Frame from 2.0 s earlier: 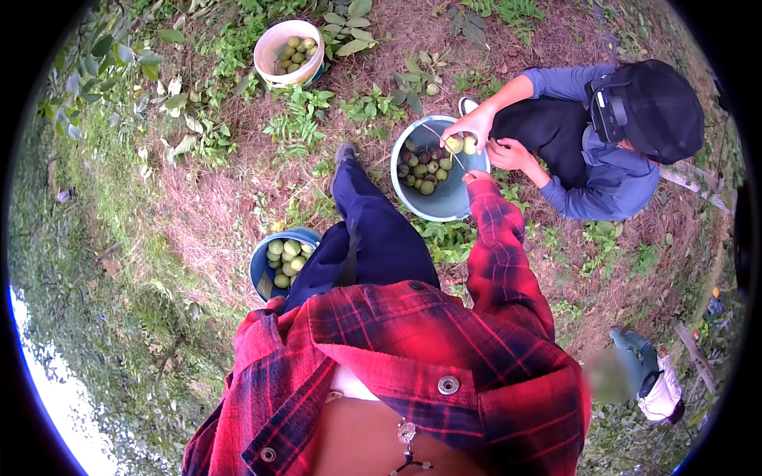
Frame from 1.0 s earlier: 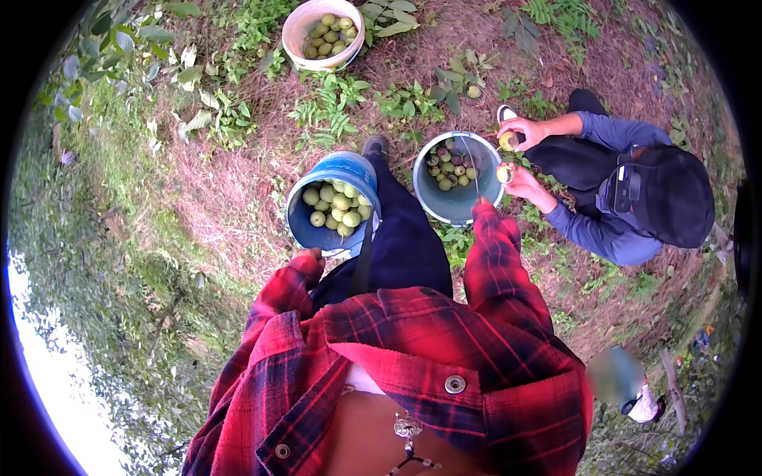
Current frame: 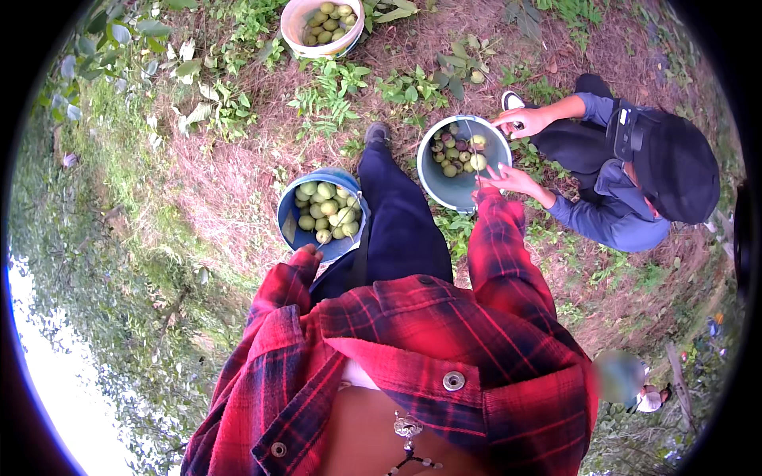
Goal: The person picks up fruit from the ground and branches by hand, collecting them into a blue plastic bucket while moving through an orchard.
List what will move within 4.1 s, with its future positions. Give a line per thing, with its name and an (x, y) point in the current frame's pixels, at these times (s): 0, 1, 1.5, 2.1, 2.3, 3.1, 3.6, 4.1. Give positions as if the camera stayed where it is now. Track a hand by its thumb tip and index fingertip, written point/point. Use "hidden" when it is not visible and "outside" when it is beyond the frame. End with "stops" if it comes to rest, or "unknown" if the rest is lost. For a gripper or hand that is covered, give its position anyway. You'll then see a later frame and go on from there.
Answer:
blue plastic bucket with patched rim: (323, 214) (246, 172) (212, 191) (222, 218) (219, 218) (201, 244) (159, 235) (131, 210)
pale grey-blue bucket: (463, 163) (456, 160) (445, 161) (454, 157) (444, 161) hidden hidden hidden
white bucket of green fruit: (323, 25) (323, 25) (323, 25) (323, 25) (323, 25) (315, 22) (288, 38) hidden
left hand: (322, 254)/(316, 258) (253, 205)/(252, 207) (215, 209)/(217, 210) (217, 234)/(221, 243) (221, 237)/(219, 243) (195, 254)/(196, 257) (158, 230)/(159, 232) (133, 220)/(134, 221)
right hand: (472, 190)/(470, 183) (466, 173)/(470, 165) (437, 199)/(436, 199) (425, 211)/(425, 207) (454, 167)/(458, 164) (298, 49)/(301, 32) (216, 40)/(225, 33) (117, 113)/(124, 109)

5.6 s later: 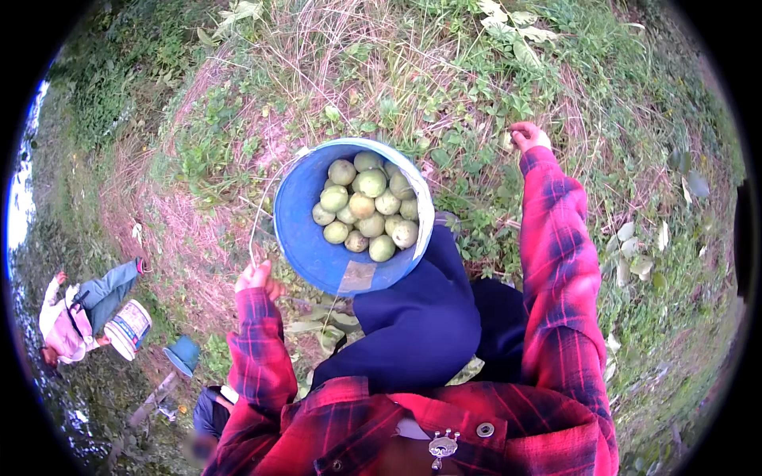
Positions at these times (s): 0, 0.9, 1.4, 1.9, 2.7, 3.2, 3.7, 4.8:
blue plastic bucket with patched rim: (354, 217) (355, 184) (405, 133) (678, 315) (608, 399) (613, 396) (618, 376) (631, 367)
yellow-green round fruit: hidden hidden hidden hidden hidden (530, 436) (487, 422) (458, 380)
left hand: (265, 261)/(260, 272) (248, 194)/(246, 193) (283, 98)/(280, 88) (721, 254)/(729, 241) (637, 401)/(640, 397) (642, 392)/(641, 388) (644, 390)/(647, 385) (654, 379)/(661, 376)
right hand: (513, 132)/(511, 126) (411, 157)/(421, 106) (486, 164)/(493, 165) (651, 354)/(651, 352) (584, 411)/(581, 410) (590, 411)/(584, 408) (479, 403)/(479, 401) (456, 365)/(438, 368)

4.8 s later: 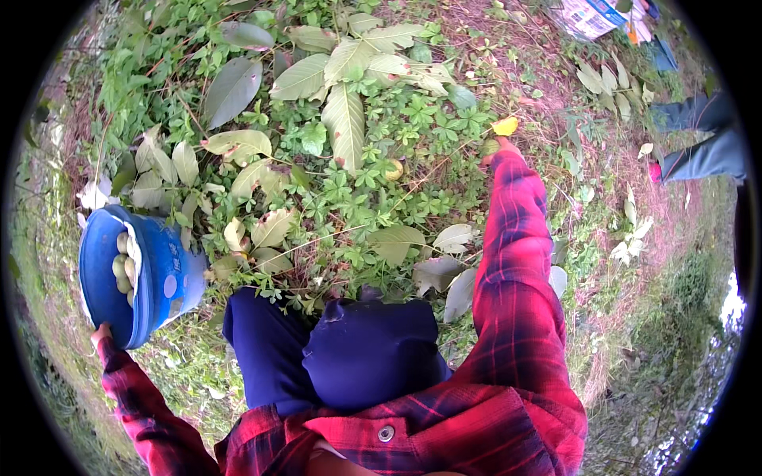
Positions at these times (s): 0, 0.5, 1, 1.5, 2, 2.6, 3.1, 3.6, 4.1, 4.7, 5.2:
blue plastic bucket with patched rim: (137, 274) (144, 254) (147, 274) (146, 262) (144, 265) (136, 270) (127, 272) (126, 285) (136, 288) (149, 255) (171, 199)
yellow-green round fruit: (489, 149) (273, 240) hidden hidden hidden hidden hidden hidden hidden hidden hidden
pale green round fruit: hidden (369, 114) (111, 265) hidden hidden hidden hidden hidden hidden hidden hidden
blemished green fruit: (393, 170) (406, 165) (418, 161) (429, 157) (451, 190) (594, 198) (594, 198) (589, 178) (581, 155) hidden hidden
left hand: (105, 322)/(101, 328) (112, 311)/(110, 318) (119, 330)/(118, 338) (112, 313)/(106, 319) (118, 314)/(108, 315) (121, 330)/(126, 338) (103, 311)/(107, 317) (109, 339)/(114, 343) (120, 351)/(126, 357) (257, 409)/(254, 405) (245, 368)/(235, 369)
right hand: (482, 157)/(498, 138) (377, 118)/(301, 109) (237, 141)/(227, 137) (433, 150)/(426, 142) (474, 182)/(458, 180) (592, 77)/(582, 68) (599, 210)/(608, 207) (584, 205)/(590, 204) (597, 156)/(585, 150) (135, 227)/(124, 219) (150, 151)/(150, 149)

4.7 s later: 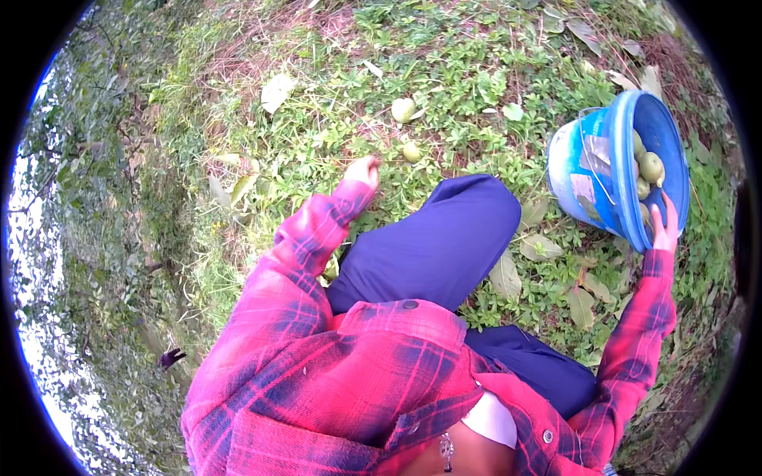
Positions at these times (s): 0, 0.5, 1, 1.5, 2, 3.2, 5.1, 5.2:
blue plastic bucket with patched rim: (621, 170) (628, 192) (624, 179) (627, 169) (638, 171) (437, 35) (475, 37) (475, 39)
small green fruit: (412, 151) (419, 153) (445, 116) (493, 50) hidden hidden hidden hidden
large green fruit: (404, 109) (404, 109) (406, 111) (523, 22) hidden hidden hidden hidden
left hand: (374, 168)/(378, 164) (421, 158)/(420, 141) (419, 124)/(409, 106) (522, 31)/(535, 22) (633, 122)/(611, 108) outside outside outside
right hand: (657, 206)/(664, 192) (676, 248)/(675, 237) (667, 242)/(668, 232) (658, 233)/(660, 228) (664, 224)/(664, 222) (628, 212)/(631, 196) (584, 64)/(585, 52) (579, 69)/(580, 55)

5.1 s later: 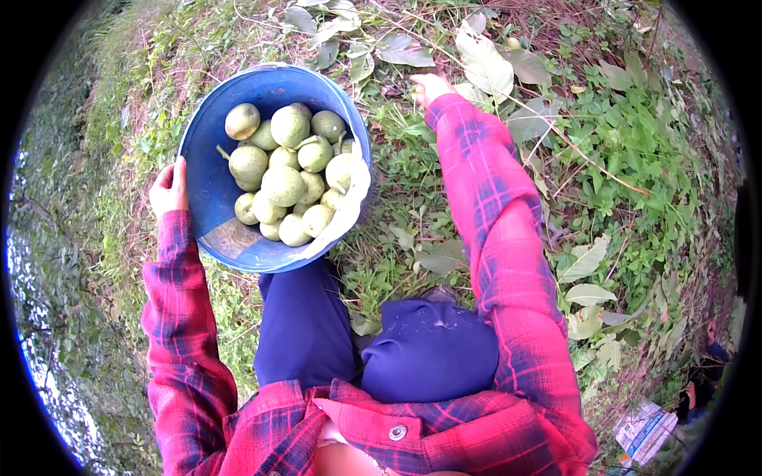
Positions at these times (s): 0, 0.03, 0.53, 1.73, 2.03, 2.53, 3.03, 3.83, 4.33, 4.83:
blue plastic bucket with patched rim: (275, 168) (275, 171) (267, 188) (261, 184) (258, 197) (251, 226) (252, 200) (249, 163) (251, 155) (248, 154)
green round fruit: (419, 93) (418, 99) (364, 83) hidden hidden hidden hidden hidden hidden hidden
green round fruit: (512, 45) (512, 45) (512, 45) (512, 45) (512, 45) (503, 50) (488, 16) hidden hidden hidden
left hand: (182, 161)/(183, 164) (183, 164)/(182, 166) (182, 179)/(180, 175) (182, 182)/(179, 175) (180, 191)/(175, 183) (176, 205)/(172, 196) (178, 188)/(173, 183) (175, 175)/(175, 169) (173, 168)/(174, 159) (176, 172)/(174, 163)
right hand: (415, 94)/(411, 77) (414, 101)/(410, 81) (399, 93)/(400, 53) (533, 129)/(520, 108) (545, 21)/(541, 13) (504, 61)/(505, 41) (505, 21)/(490, 10) (627, 244)/(630, 239) (610, 280)/(618, 286) (557, 307)/(562, 300)

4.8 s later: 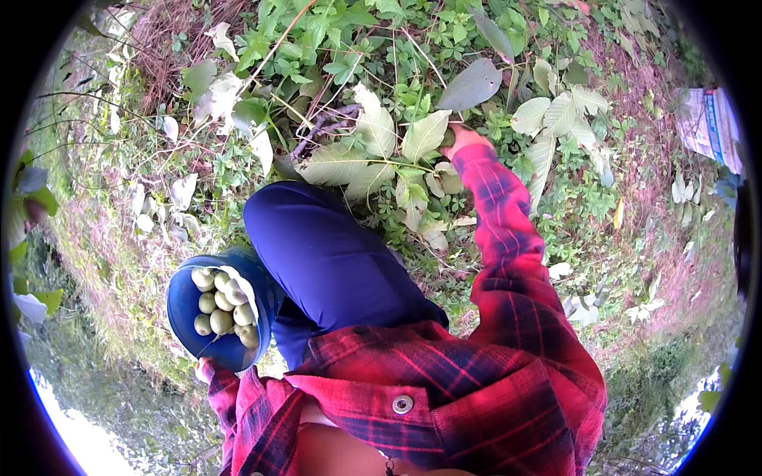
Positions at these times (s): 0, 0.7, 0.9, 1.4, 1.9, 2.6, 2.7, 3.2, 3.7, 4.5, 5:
blue plastic bucket with patched rim: (219, 309) (236, 309) (244, 299) (249, 309) (227, 323) (227, 323) (227, 323) (223, 317) (224, 317) (219, 338) (240, 414)
green round fruit: (448, 138) (189, 342) hidden hidden hidden hidden hidden hidden hidden hidden hidden
yellow-green round fruit: hidden hidden hidden hidden hidden hidden (499, 101) (397, 89) (324, 92) (253, 356) (469, 461)
short forked grey twig: (327, 124) (327, 124) (323, 127) (308, 136) (311, 132) (419, 126) (497, 48) (344, 8) (339, 62) (259, 296) (386, 413)
left hand: (208, 357)/(204, 355) (222, 358)/(221, 356) (216, 354)/(223, 355) (228, 347)/(227, 354) (198, 333)/(194, 325) (202, 296)/(205, 283) (210, 294)/(211, 281) (238, 301)/(236, 293) (238, 296)/(237, 293) (254, 282)/(237, 267) (339, 413)/(349, 412)
right hand: (452, 146)/(457, 131) (207, 328)/(185, 307) (244, 171)/(244, 165) (331, 130)/(329, 124) (334, 124)/(328, 105) (445, 141)/(447, 129) (507, 56)/(505, 51) (309, 26)/(314, 22) (329, 85)/(315, 64) (233, 337)/(221, 328) (484, 452)/(468, 437)

